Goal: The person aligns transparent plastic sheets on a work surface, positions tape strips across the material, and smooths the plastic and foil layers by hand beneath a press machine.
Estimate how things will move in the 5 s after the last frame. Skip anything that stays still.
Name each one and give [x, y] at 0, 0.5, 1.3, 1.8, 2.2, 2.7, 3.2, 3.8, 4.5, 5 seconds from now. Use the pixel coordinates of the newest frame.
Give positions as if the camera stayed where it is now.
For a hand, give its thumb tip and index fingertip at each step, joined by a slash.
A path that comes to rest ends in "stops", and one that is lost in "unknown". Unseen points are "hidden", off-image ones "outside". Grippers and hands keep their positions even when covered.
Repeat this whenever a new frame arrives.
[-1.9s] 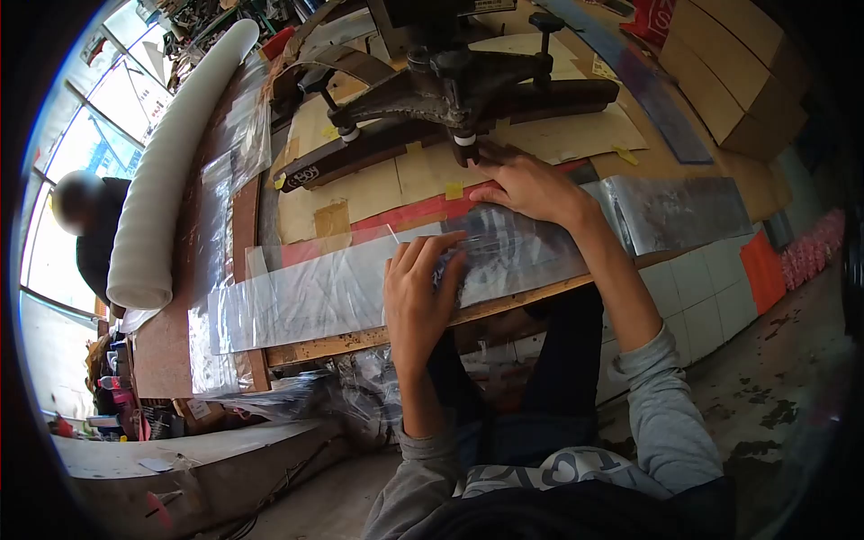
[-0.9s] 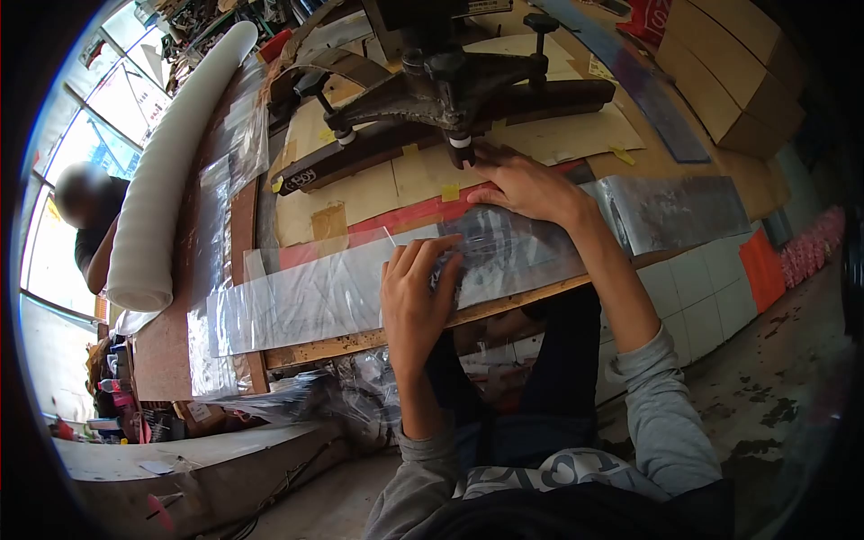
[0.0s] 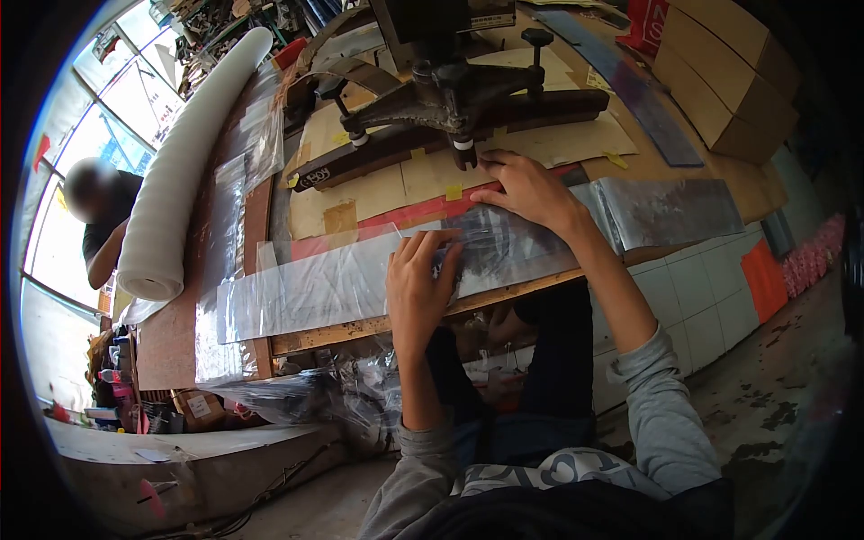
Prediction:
long clear plastic sleeve: [498, 250] [497, 249] [496, 248] [496, 248] [497, 247] [496, 247] [497, 247] [497, 249] [478, 246] [478, 247]
right hand: [475, 200]/[483, 166] [476, 201]/[482, 167] [476, 199]/[483, 167] [474, 195]/[483, 169] [473, 195]/[485, 164] [475, 195]/[484, 162] [475, 196]/[484, 161] [474, 196]/[480, 157] [485, 240]/[498, 211] unknown

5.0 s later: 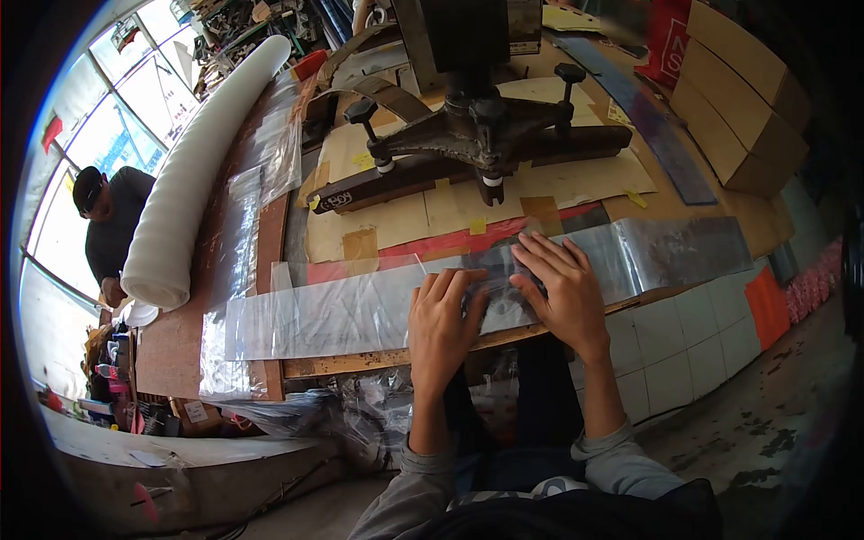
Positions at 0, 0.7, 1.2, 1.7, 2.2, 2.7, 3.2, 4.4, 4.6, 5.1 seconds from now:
long clear plastic sleeve: [502, 285] [501, 284] [501, 285] [501, 287] [515, 296] [524, 318] [510, 355] [518, 237] [483, 285] [329, 383]

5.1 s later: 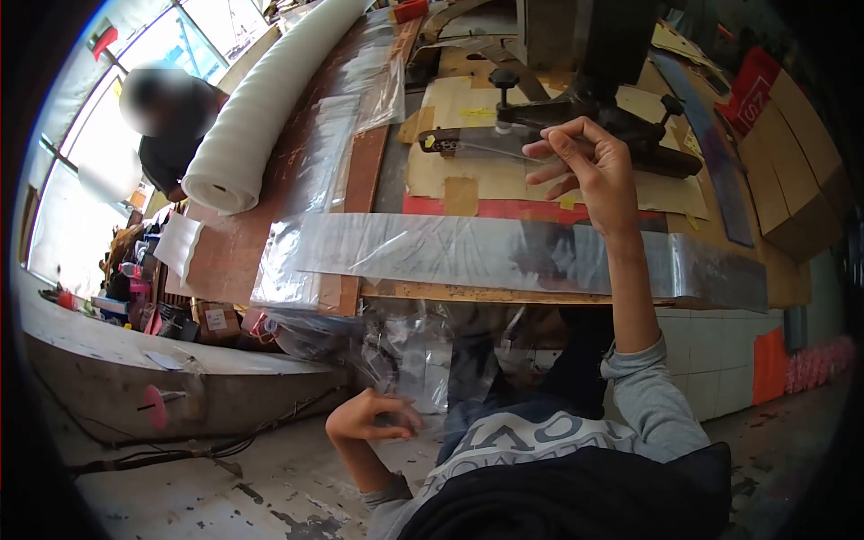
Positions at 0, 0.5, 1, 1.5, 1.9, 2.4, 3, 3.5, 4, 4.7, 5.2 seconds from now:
long clear plastic sleeve: [470, 297] [286, 351] [331, 122] [347, 122] [358, 120] stops
left hand: [408, 438]/[415, 426] [296, 468]/[295, 461] [305, 131]/[310, 122] [329, 121]/[325, 106] [485, 262]/[490, 215] [571, 255]/[575, 220] [405, 233]/[396, 212] [392, 230]/[386, 220] [592, 246]/[595, 217] [593, 250]/[598, 234] [646, 252]/[651, 223]
right hand: [549, 131]/[541, 140] [311, 189]/[316, 190] [374, 53]/[373, 54] [580, 250]/[571, 227] [676, 268]/[677, 255] [684, 265]/[687, 242] [602, 244]/[611, 223] [606, 243]/[613, 225] [610, 242]/[613, 227] [663, 240]/[667, 228] [665, 241]/[667, 230]

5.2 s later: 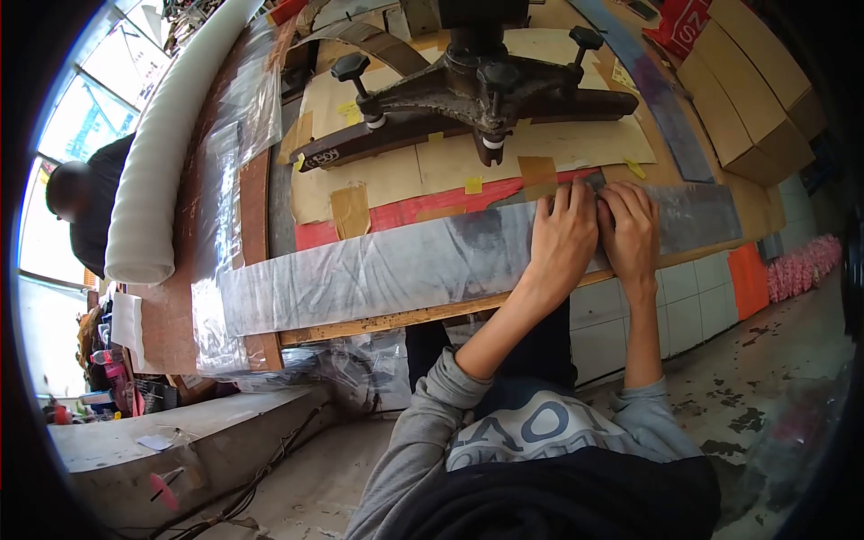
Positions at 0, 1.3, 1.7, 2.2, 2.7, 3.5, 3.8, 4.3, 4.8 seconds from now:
long clear plastic sleeve: [463, 256] [463, 256] [463, 256] [461, 257] [457, 261] [486, 318] [559, 306] [565, 313] [549, 311]
left hand: [583, 221]/[583, 186] [579, 202]/[563, 183] [419, 247]/[390, 230] [263, 283]/[239, 284] [247, 311]/[238, 316] [561, 375]/[561, 299] [578, 328]/[593, 302] [563, 380]/[562, 316] [516, 310]/[495, 254]
right hand: [604, 203]/[605, 190] [607, 203]/[607, 190] [610, 201]/[612, 190] [610, 197]/[613, 190] [604, 200]/[607, 183] [633, 289]/[623, 295] [758, 269]/[744, 259] [574, 228]/[581, 249] [560, 260]/[563, 271]

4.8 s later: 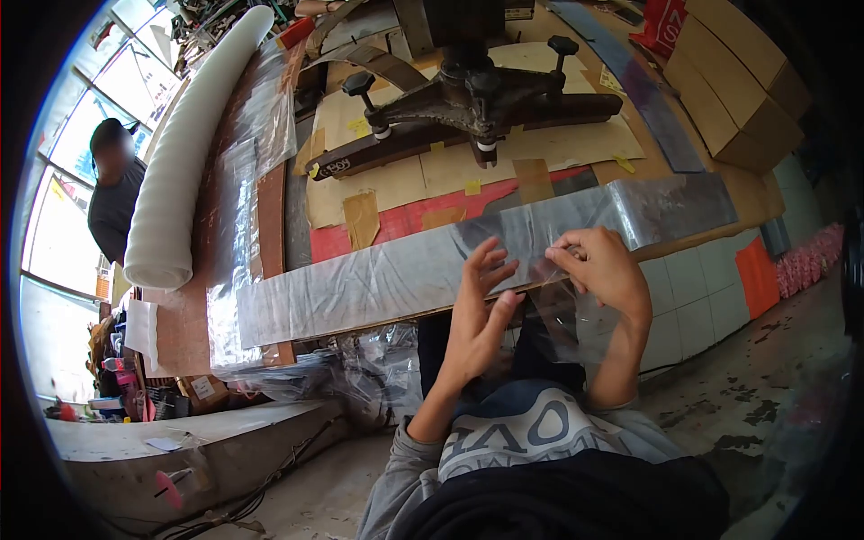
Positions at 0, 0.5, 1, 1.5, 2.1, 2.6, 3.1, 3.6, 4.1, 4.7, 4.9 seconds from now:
long clear plastic sleeve: [553, 310] [540, 293] [539, 299] [521, 266] [520, 267] [520, 263] [521, 253] [514, 254] stops
left hand: [511, 291]/[491, 244] [526, 318]/[473, 263] [527, 318]/[522, 282] [507, 264]/[492, 234] [509, 265]/[494, 235] [507, 261]/[489, 232] [496, 252]/[480, 228] [482, 240]/[473, 220] [481, 239]/[473, 218] stops
right hand: [553, 247]/[557, 259] [553, 222]/[547, 248] [539, 205]/[540, 220] [520, 169]/[518, 189] [524, 175]/[520, 191] [518, 169]/[519, 182] stops

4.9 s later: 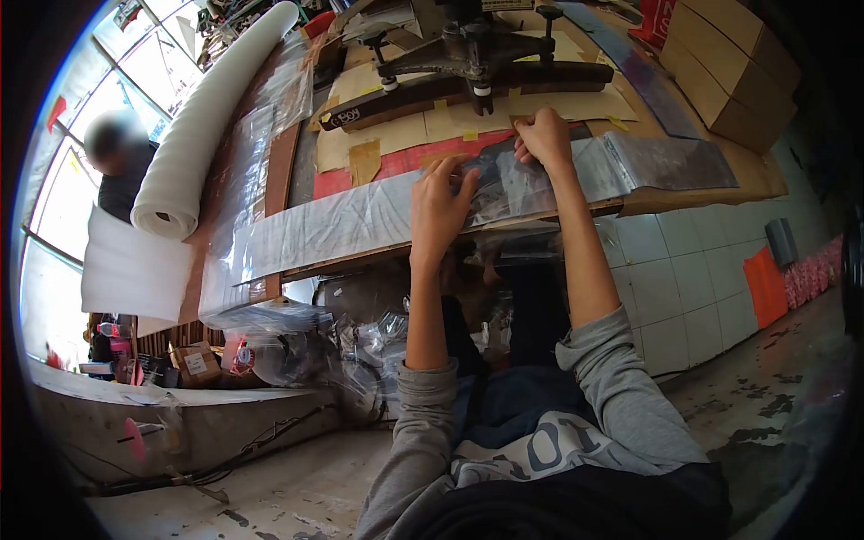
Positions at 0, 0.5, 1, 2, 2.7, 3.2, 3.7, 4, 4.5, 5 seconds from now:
long clear plastic sleeve: [512, 204] [512, 205] [514, 206] [514, 206] [523, 210] [525, 214] [532, 216] [530, 215] [530, 213] [520, 203]
left hand: [472, 173]/[467, 159] [475, 176]/[468, 162] [474, 177]/[467, 161] [478, 182]/[467, 162] [492, 191]/[491, 170] [485, 209]/[492, 193] [490, 234]/[498, 218] [490, 235]/[499, 219] [494, 211]/[500, 189] [480, 188]/[477, 165]
right hand: [517, 121]/[518, 137] [517, 121]/[518, 136] [521, 123]/[525, 129] [521, 124]/[525, 129] [521, 121]/[524, 128] [515, 119]/[527, 113] [510, 127]/[513, 112] [508, 122]/[504, 112] [518, 136]/[510, 133] [511, 127]/[495, 113]

